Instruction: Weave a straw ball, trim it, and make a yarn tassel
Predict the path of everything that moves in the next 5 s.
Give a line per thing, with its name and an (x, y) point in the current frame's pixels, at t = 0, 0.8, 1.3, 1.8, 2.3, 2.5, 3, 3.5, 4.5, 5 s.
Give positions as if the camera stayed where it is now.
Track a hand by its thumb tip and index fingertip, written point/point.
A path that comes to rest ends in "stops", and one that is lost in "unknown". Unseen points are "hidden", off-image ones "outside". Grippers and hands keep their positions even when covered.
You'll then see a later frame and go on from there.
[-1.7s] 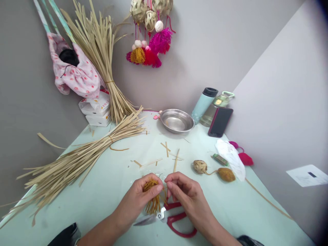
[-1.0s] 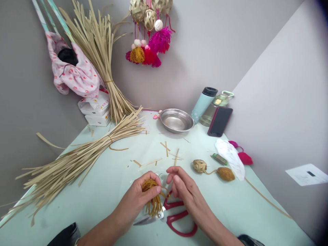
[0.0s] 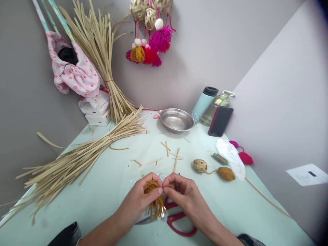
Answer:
right hand: (162, 187)/(163, 188) (162, 191)/(164, 193) (164, 182)/(170, 200) (161, 187)/(164, 192) (164, 195)/(165, 196) (164, 197)/(165, 197) (165, 182)/(172, 200) (164, 182)/(167, 194) (162, 190)/(166, 193) (165, 182)/(167, 194)

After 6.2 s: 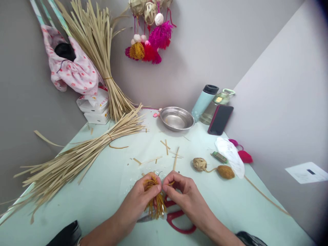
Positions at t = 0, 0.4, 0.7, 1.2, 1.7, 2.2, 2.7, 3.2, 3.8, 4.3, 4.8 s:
left hand: (162, 185)/(161, 188) (161, 181)/(160, 186) (160, 178)/(158, 184) (158, 177)/(158, 182) (161, 179)/(160, 186) (164, 184)/(162, 189) (162, 181)/(158, 187) (164, 182)/(162, 186) (162, 180)/(162, 184) (160, 177)/(159, 183) (163, 183)/(162, 185)
right hand: (162, 184)/(164, 189) (161, 187)/(163, 192) (161, 185)/(164, 190) (171, 172)/(171, 177) (163, 181)/(166, 187) (164, 182)/(168, 184) (163, 181)/(165, 177) (165, 180)/(166, 182) (173, 175)/(172, 178) (161, 188)/(164, 192) (164, 181)/(165, 182)

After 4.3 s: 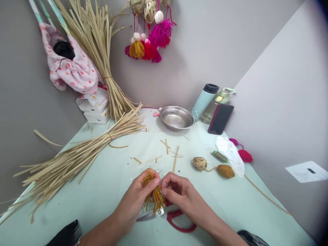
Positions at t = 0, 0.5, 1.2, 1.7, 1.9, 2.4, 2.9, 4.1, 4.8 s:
left hand: (161, 177)/(159, 182) (163, 182)/(162, 185) (161, 180)/(160, 184) (162, 179)/(161, 186) (163, 180)/(161, 186) (164, 184)/(162, 187) (162, 182)/(161, 188) (162, 182)/(160, 186) (166, 188)/(163, 187)
right hand: (161, 187)/(164, 191) (164, 180)/(165, 182) (165, 178)/(169, 191) (165, 178)/(168, 192) (164, 179)/(166, 187) (162, 182)/(163, 186) (162, 183)/(164, 186) (161, 184)/(164, 191) (163, 182)/(164, 187)

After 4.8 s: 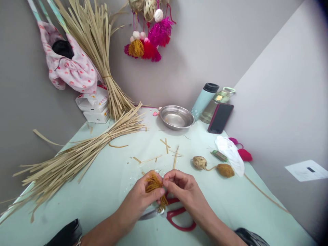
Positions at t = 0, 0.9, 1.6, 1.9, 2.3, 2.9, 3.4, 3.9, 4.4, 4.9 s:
left hand: (166, 187)/(163, 186) (161, 179)/(161, 181) (159, 177)/(158, 181) (160, 177)/(158, 181) (162, 179)/(161, 184) (163, 184)/(161, 188) (163, 183)/(162, 188) (163, 180)/(161, 185) (160, 177)/(157, 181) (160, 177)/(157, 182)
right hand: (163, 181)/(164, 186) (165, 180)/(165, 186) (160, 184)/(164, 187) (159, 189)/(162, 188) (165, 178)/(167, 189) (163, 186)/(165, 188) (162, 184)/(165, 188) (165, 179)/(169, 194) (170, 184)/(158, 186) (170, 174)/(166, 176)

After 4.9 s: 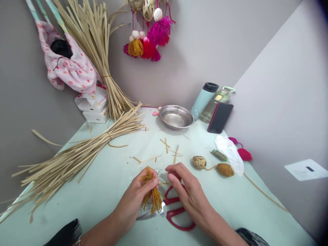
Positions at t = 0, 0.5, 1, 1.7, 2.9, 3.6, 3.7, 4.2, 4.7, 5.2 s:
left hand: (159, 176)/(156, 182) (158, 175)/(155, 180) (163, 181)/(161, 187) (163, 180)/(162, 187) (158, 176)/(158, 182) (161, 178)/(161, 181) (160, 177)/(160, 181) (161, 181)/(160, 183) stops
right hand: (170, 174)/(166, 175) (162, 184)/(164, 195) (164, 180)/(166, 192) (162, 181)/(165, 189) (160, 185)/(165, 194) (164, 179)/(163, 185) (161, 183)/(162, 190) (169, 173)/(168, 180) (165, 177)/(165, 187) (162, 181)/(165, 188)

